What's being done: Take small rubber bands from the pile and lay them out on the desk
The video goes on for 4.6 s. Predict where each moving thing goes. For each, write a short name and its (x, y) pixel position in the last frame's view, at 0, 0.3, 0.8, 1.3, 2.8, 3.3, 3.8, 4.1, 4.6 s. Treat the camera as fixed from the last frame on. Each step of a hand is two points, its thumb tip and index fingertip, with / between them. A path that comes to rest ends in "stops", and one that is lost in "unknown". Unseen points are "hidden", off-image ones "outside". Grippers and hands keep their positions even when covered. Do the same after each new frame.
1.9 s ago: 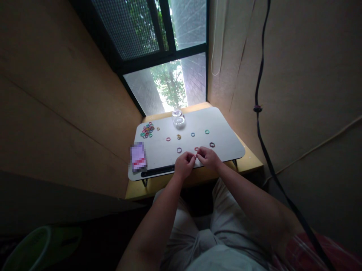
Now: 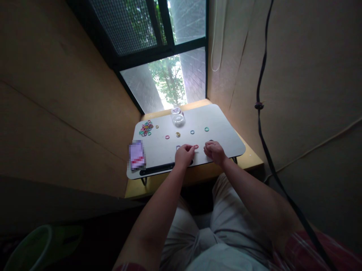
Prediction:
green rubber band: hidden hidden hidden hidden hidden (142, 133) (182, 153) (186, 151) (187, 154)
left hand: (195, 147)/(194, 149) (196, 144)/(196, 150) (193, 149)/(195, 147) (196, 163)/(195, 167) (151, 137)/(147, 133) (143, 134)/(144, 133) (182, 153)/(182, 151) (186, 151)/(185, 150) (186, 154)/(185, 153)
right hand: (206, 148)/(213, 151) (205, 148)/(211, 152) (203, 150)/(209, 153) (202, 155)/(207, 156) (200, 158)/(205, 158) (200, 158)/(205, 158) (189, 160)/(190, 158) (186, 153)/(187, 152) (189, 155)/(190, 156)

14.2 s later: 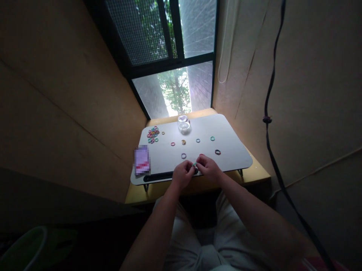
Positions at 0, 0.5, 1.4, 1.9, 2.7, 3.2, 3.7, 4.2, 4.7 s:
left hand: (194, 167)/(193, 169) (194, 167)/(192, 170) (195, 167)/(191, 161) (194, 166)/(195, 165) (194, 165)/(195, 165) (193, 166)/(193, 167) stops

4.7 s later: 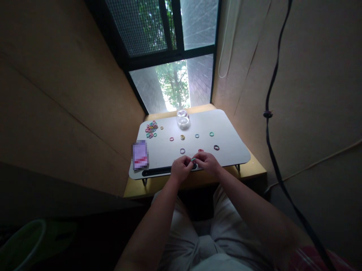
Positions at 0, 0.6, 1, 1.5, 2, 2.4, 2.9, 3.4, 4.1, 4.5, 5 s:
green rubber band: (193, 160) (193, 159) (193, 159) (194, 157) (216, 133) (213, 132) stops
left hand: (193, 161)/(191, 164) (191, 159)/(190, 162) (191, 159)/(191, 161) (191, 158)/(190, 162) (192, 159)/(190, 163) (192, 159)/(191, 163) (192, 158)/(191, 163) (193, 159)/(192, 163) (177, 149)/(175, 145) (155, 136)/(157, 135) (156, 131)/(156, 133)
right hand: (194, 160)/(193, 161) (194, 159)/(196, 162) (194, 159)/(196, 162) (195, 155)/(197, 158) (216, 132)/(218, 134) (215, 130)/(214, 131) (212, 134)/(212, 135) (206, 142)/(208, 133) (221, 137)/(221, 132) stops

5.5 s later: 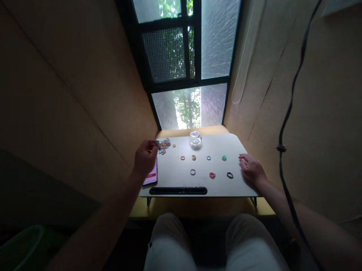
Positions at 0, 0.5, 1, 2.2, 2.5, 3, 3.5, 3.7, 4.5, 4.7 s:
green rubber band: (158, 145) (204, 185) (204, 182) stops
left hand: (159, 146)/(159, 144) (200, 185)/(200, 184) (202, 183)/(203, 180) (204, 181)/(203, 183) (204, 181)/(204, 182) (204, 182)/(202, 183) (205, 183)/(205, 180) (207, 185)/(206, 183) stops
right hand: (241, 160)/(239, 158) (206, 186)/(203, 182) (203, 181)/(205, 184) (206, 183)/(207, 185) (206, 184)/(208, 185) (206, 184)/(207, 183) (207, 183)/(209, 183) (208, 184)/(209, 184) (208, 183)/(208, 183) (207, 182)/(204, 180)

